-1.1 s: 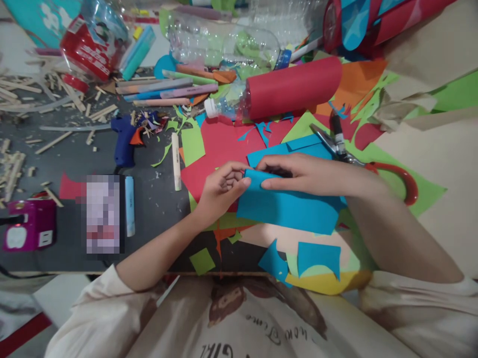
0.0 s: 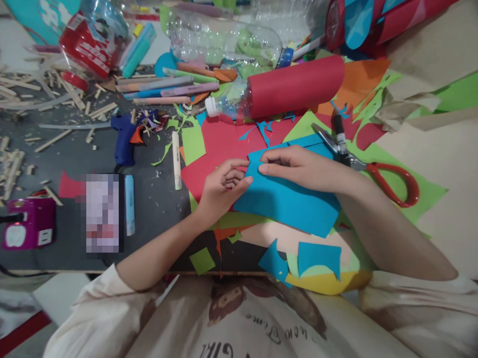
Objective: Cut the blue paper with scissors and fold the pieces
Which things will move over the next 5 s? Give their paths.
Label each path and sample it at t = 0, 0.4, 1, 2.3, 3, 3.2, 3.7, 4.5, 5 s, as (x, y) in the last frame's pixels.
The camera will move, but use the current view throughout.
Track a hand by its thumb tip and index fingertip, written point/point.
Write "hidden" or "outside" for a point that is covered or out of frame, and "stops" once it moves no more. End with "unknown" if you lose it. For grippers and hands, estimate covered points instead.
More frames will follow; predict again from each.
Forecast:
blue paper sheet: (288, 199) (286, 201) (286, 202) (289, 217) (271, 185) (267, 179) (276, 180) (298, 181) (274, 135)
left hand: (277, 178)/(272, 168) (273, 178)/(277, 162) (273, 179)/(278, 161) (273, 176)/(267, 177) (245, 156)/(239, 165) (238, 148)/(231, 162) (257, 162)/(256, 176) (282, 184)/(279, 188) (260, 155)/(258, 157)
right hand: (273, 169)/(300, 174) (272, 162)/(284, 169) (278, 159)/(283, 164) (273, 170)/(282, 180) (294, 159)/(309, 167) (316, 149)/(330, 158) (327, 144)/(343, 152) (339, 133)/(358, 141) (325, 120)/(337, 123)

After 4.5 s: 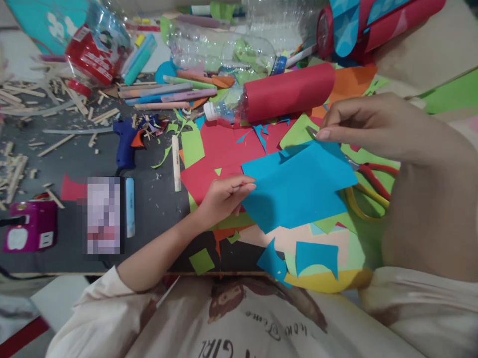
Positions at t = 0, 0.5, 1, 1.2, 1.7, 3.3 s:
blue paper sheet: (295, 182) (271, 138) (283, 143) (277, 155) (269, 159) (240, 138)
left hand: (280, 184)/(277, 189) (258, 157)/(256, 159) (265, 167)/(267, 161) (268, 171)/(268, 157) (261, 169)/(286, 169) (245, 155)/(254, 154)
right hand: (332, 136)/(350, 143) (319, 123)/(331, 126) unknown

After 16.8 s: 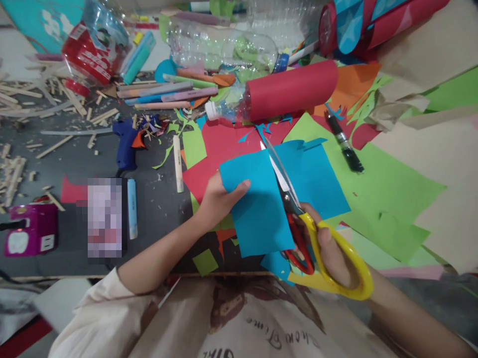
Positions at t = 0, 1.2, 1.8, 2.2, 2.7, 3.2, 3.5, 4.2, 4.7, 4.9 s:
blue paper sheet: (256, 204) (236, 180) (237, 183) (244, 185) (239, 186) (243, 167) (247, 168) (256, 183) (256, 188) (256, 188)
scissors with red and yellow handles: hidden (336, 203) (329, 196) (347, 177) (351, 171) stops
left hand: (271, 179)/(262, 182) (248, 158)/(245, 154) (252, 160)/(246, 156) (255, 160)/(251, 158) (258, 157)/(256, 160) (252, 157)/(256, 160) (266, 169)/(262, 152) (279, 181)/(269, 150) (269, 180)/(273, 167) (270, 181)/(275, 168)

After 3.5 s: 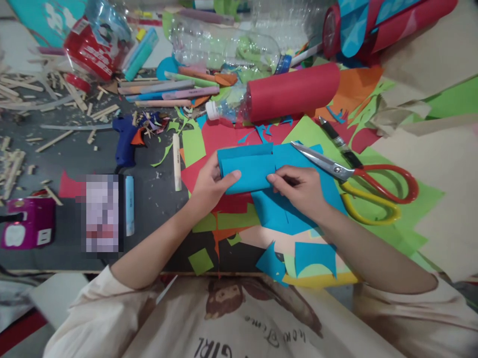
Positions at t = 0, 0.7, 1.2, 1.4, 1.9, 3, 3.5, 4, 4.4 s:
blue paper sheet: (246, 168) (255, 183) (254, 189) (254, 189) (253, 187) (254, 187) (253, 186) (254, 188) (256, 195)
left hand: (265, 169)/(262, 153) (277, 182)/(268, 151) (268, 181)/(272, 168) (268, 181)/(274, 169) (264, 179)/(272, 172) (269, 176)/(272, 168) (268, 176)/(271, 169) (268, 176)/(275, 170) (274, 186)/(279, 172)
right hand: (288, 174)/(296, 189) (283, 178)/(286, 166) (283, 179)/(282, 170) (283, 177)/(283, 177) (283, 176)/(285, 176) (285, 174)/(289, 178) (284, 174)/(289, 178) (285, 175)/(288, 179) (283, 182)/(288, 189)

